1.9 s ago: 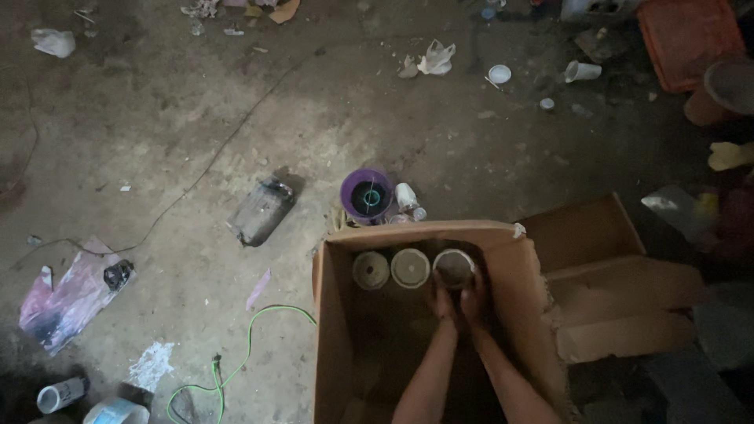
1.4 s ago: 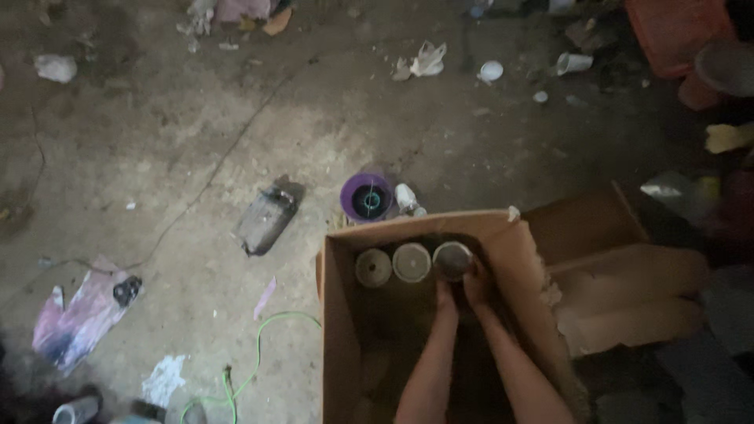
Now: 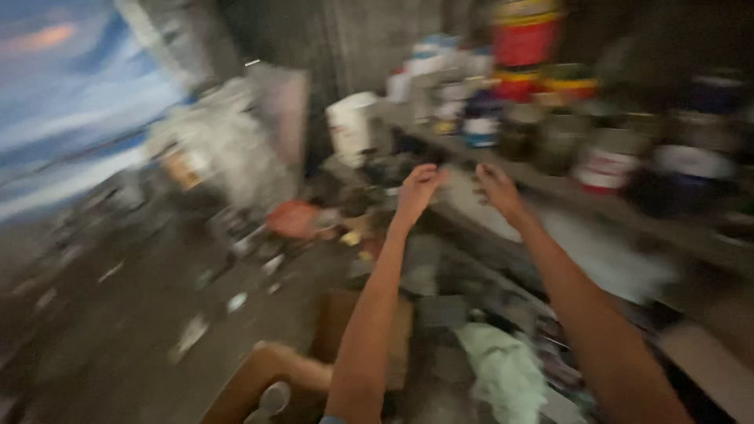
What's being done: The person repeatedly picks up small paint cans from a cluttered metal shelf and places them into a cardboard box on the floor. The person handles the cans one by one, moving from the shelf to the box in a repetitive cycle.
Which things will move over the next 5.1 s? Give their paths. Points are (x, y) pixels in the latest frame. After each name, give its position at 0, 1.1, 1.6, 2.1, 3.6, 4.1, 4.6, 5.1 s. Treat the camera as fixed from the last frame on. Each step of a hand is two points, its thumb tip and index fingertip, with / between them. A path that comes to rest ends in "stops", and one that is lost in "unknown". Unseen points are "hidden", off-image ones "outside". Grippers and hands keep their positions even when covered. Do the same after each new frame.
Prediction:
small blue, white and red paint can: hidden outside outside outside (555, 181) (321, 299) (292, 360) (304, 365)
left hand: (443, 175)/(432, 169) outside outside outside (536, 169)/(531, 170) (299, 296)/(304, 291) (285, 362)/(296, 369) (299, 371)/(295, 376)
right hand: (479, 166)/(484, 164) outside outside outside (599, 172)/(581, 166) (334, 293)/(331, 288) (303, 359)/(303, 351) (313, 368)/(316, 362)

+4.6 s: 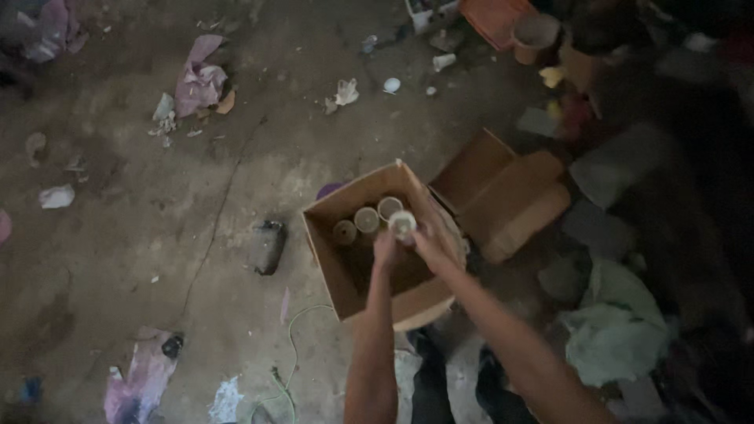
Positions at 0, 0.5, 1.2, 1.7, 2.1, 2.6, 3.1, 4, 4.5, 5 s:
small blue, white and red paint can: (402, 226) (415, 224) (417, 221) (412, 225) stops
left hand: (395, 222)/(402, 230) (405, 216)/(400, 216) (409, 218)/(407, 227) (402, 212)/(401, 216) (394, 198)/(388, 202) (531, 133)/(528, 128) outside unknown
right hand: (412, 230)/(416, 219) (418, 221)/(424, 216) (416, 223)/(421, 220) (413, 226)/(411, 229) (406, 208)/(403, 213) (547, 164)/(544, 160) outside unknown

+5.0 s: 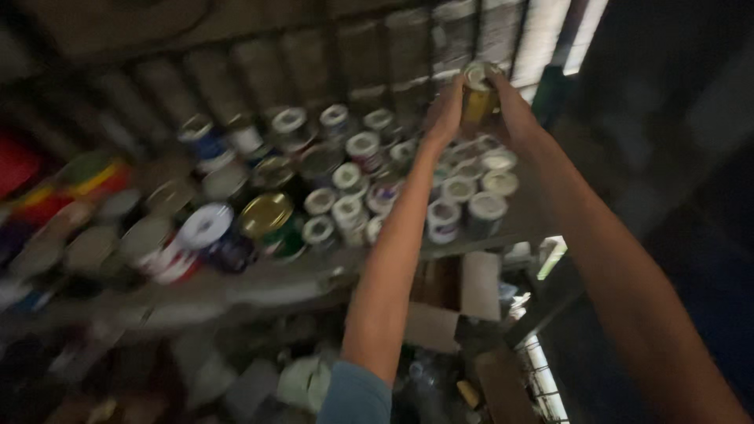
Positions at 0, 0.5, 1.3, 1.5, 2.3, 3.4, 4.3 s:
small yellow paint can: (477, 92) (206, 189) outside outside outside outside outside
left hand: (459, 73)/(469, 86) (168, 183)/(189, 171) outside outside outside outside outside
right hand: (494, 69)/(477, 74) (189, 174)/(179, 178) outside outside outside outside outside/(95, 418)

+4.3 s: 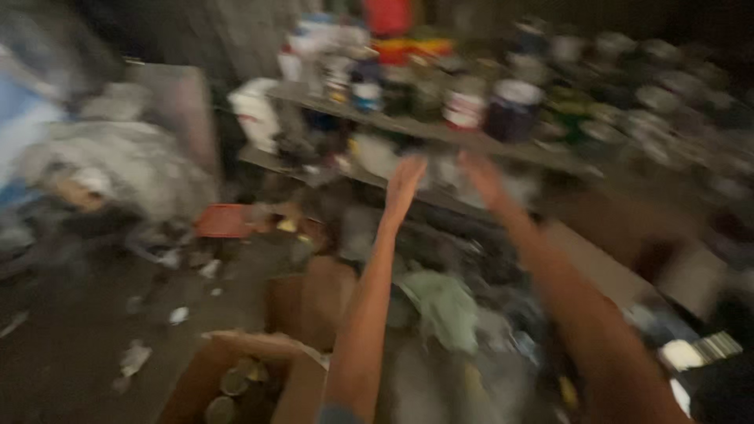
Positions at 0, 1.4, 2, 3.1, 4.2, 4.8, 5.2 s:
small grey paint can with white lid: hidden outside outside (362, 253) (193, 392) (213, 397) (206, 380)
left hand: (414, 168)/(415, 157) outside outside (343, 250)/(344, 245) (207, 390)/(188, 386) (199, 396)/(210, 397) (200, 388)/(208, 388)
right hand: (467, 157)/(470, 155) outside outside (375, 231)/(365, 233) (205, 380)/(212, 377) (218, 392)/(223, 388) (227, 373)/(218, 362)

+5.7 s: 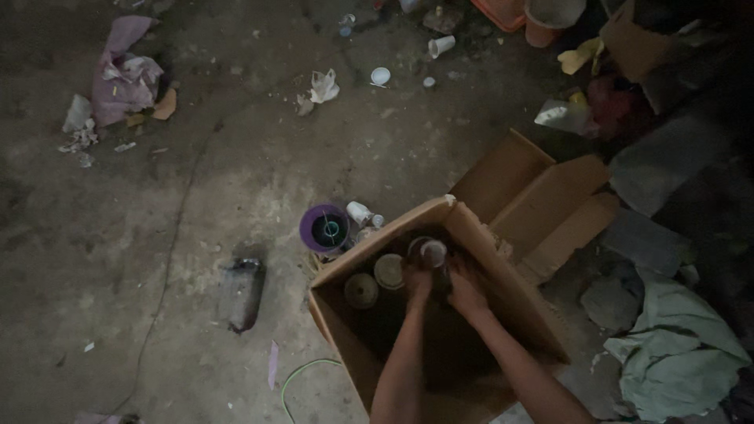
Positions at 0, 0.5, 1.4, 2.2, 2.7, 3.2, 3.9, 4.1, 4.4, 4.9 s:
small grey paint can with white lid: (434, 254) (433, 250) (442, 270) stops
left hand: (429, 250)/(419, 247) (430, 248)/(421, 241) outside/(738, 367) unknown
right hand: (454, 293)/(448, 256) (448, 288)/(446, 253) outside unknown

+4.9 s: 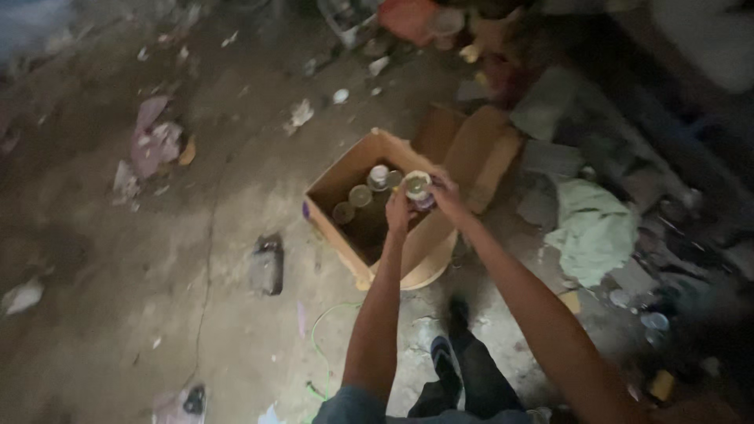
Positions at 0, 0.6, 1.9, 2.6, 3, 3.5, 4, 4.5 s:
small magenta paint can with cream rim: (417, 188) (369, 204) (353, 193) stops
large red and white paint can: outside outside outside outside outside outside outside (659, 33)
left hand: (402, 185)/(412, 192) (359, 202)/(363, 202) (342, 190)/(342, 204) (444, 108)/(438, 107) (661, 43)/(657, 40) outside outside (638, 35)/(625, 32)
right hand: (427, 185)/(430, 175) (374, 201)/(373, 197) (360, 191)/(364, 188) (513, 103)/(525, 90) outside outside outside (670, 51)/(711, 27)

